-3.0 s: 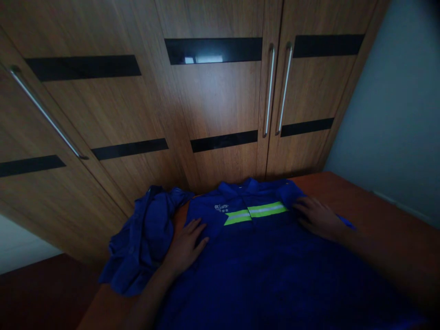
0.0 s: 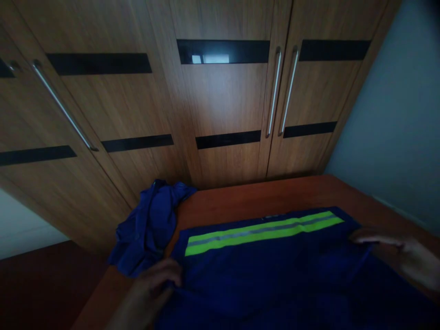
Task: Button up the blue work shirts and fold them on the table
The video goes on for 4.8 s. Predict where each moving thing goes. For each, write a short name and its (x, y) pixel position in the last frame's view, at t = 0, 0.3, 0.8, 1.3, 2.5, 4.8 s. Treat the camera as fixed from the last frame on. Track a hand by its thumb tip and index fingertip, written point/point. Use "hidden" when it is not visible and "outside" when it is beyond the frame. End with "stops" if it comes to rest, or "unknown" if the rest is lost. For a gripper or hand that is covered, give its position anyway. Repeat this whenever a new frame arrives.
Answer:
blue work shirt with wide reflective stripe: (272, 275) (274, 285) (278, 289) (277, 281) (267, 279) (299, 265)
left hand: (174, 284)/(180, 291) (170, 306)/(187, 309) (273, 302)/(270, 260) (271, 279)/(265, 241) (188, 228)/(186, 223) (305, 313)/(287, 256)
right hand: (363, 251)/(351, 243) (366, 283)/(347, 270) (276, 285)/(265, 255) (273, 254)/(264, 233) (328, 211)/(328, 212) (326, 188)/(307, 180)

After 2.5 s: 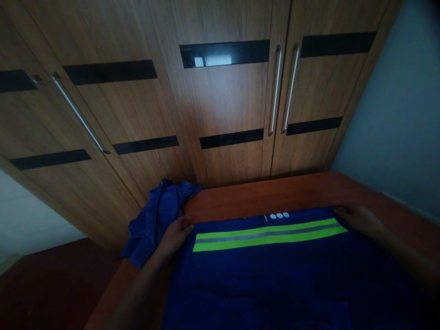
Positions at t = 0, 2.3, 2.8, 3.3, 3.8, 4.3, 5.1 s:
blue work shirt with wide reflective stripe: (272, 273) (301, 257) (257, 262) (251, 265) (247, 268) (239, 272) (252, 269)
left hand: (195, 224)/(193, 220) (309, 303)/(290, 250) unknown
right hand: (334, 208)/(334, 209) (327, 182)/(308, 175) (218, 229)/(221, 207) (213, 239)/(210, 223) (200, 253)/(201, 233) (264, 276)/(255, 248) (256, 230)/(256, 211)

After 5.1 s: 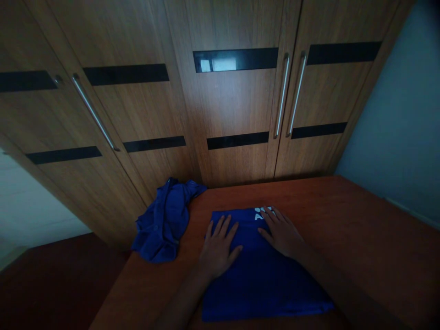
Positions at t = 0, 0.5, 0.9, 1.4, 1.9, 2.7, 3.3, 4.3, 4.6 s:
blue work shirt with wide reflective stripe: (256, 266) (258, 271) (258, 272) (276, 234) (303, 201) (303, 200) (307, 203) stops
blue work shirt with short reflective stripes: (165, 219) (165, 219) (165, 219) (165, 219) (165, 219) (165, 219) (167, 219) (235, 251) (233, 251)
left hand: (241, 246)/(239, 224) (205, 242)/(195, 226) (212, 249)/(219, 249) (239, 224)/(234, 210) (281, 208)/(267, 190) (284, 223)/(277, 207) (179, 200)/(175, 197) (239, 253)/(232, 230) (237, 219)/(223, 198)
right hand: (259, 229)/(260, 211) (280, 237)/(282, 219) (292, 250)/(290, 241) (304, 225)/(302, 213) unknown

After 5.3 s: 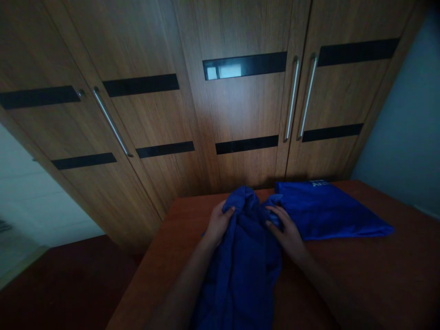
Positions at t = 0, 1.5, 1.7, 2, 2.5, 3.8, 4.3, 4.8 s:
blue work shirt with short reflective stripes: (242, 261) (238, 260) (235, 260) (240, 246) (236, 153) (239, 257) (233, 263) (240, 261)
left hand: (236, 206)/(237, 201) (203, 216)/(210, 216) (191, 203)/(198, 194) (145, 159)/(148, 150) unknown
right hand: (270, 220)/(266, 209) (315, 196)/(321, 201) (323, 187)/(318, 186) (372, 115)/(353, 117) unknown

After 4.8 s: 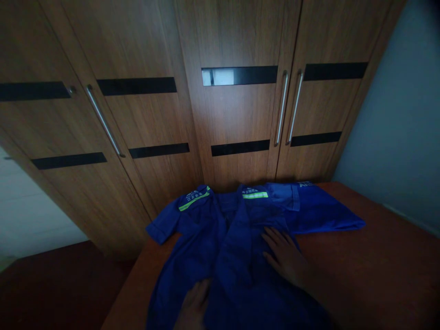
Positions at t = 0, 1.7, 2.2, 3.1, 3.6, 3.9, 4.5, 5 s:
right hand: (265, 255)/(260, 236) outside/(229, 322) (257, 262)/(257, 268) (261, 260)/(260, 267) (244, 276)/(240, 281) (239, 287)/(236, 285) (246, 268)/(246, 276) (243, 278)/(239, 271)

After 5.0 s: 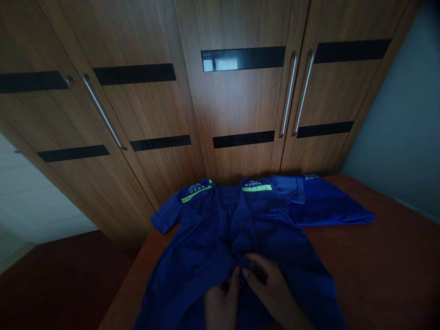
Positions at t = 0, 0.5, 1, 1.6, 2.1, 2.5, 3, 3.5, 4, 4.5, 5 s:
left hand: (239, 268)/(236, 265) (240, 272)/(241, 278) (241, 270)/(240, 283) (238, 271)/(241, 297) (248, 279)/(247, 304) unknown
right hand: (244, 270)/(240, 262) (244, 265)/(242, 271) (246, 275)/(243, 282) (243, 271)/(245, 280) (250, 270)/(251, 277) (243, 253)/(249, 265) (243, 240)/(242, 244) (241, 230)/(241, 231) (238, 248)/(229, 233) (237, 243)/(237, 243) (238, 238)/(238, 239)

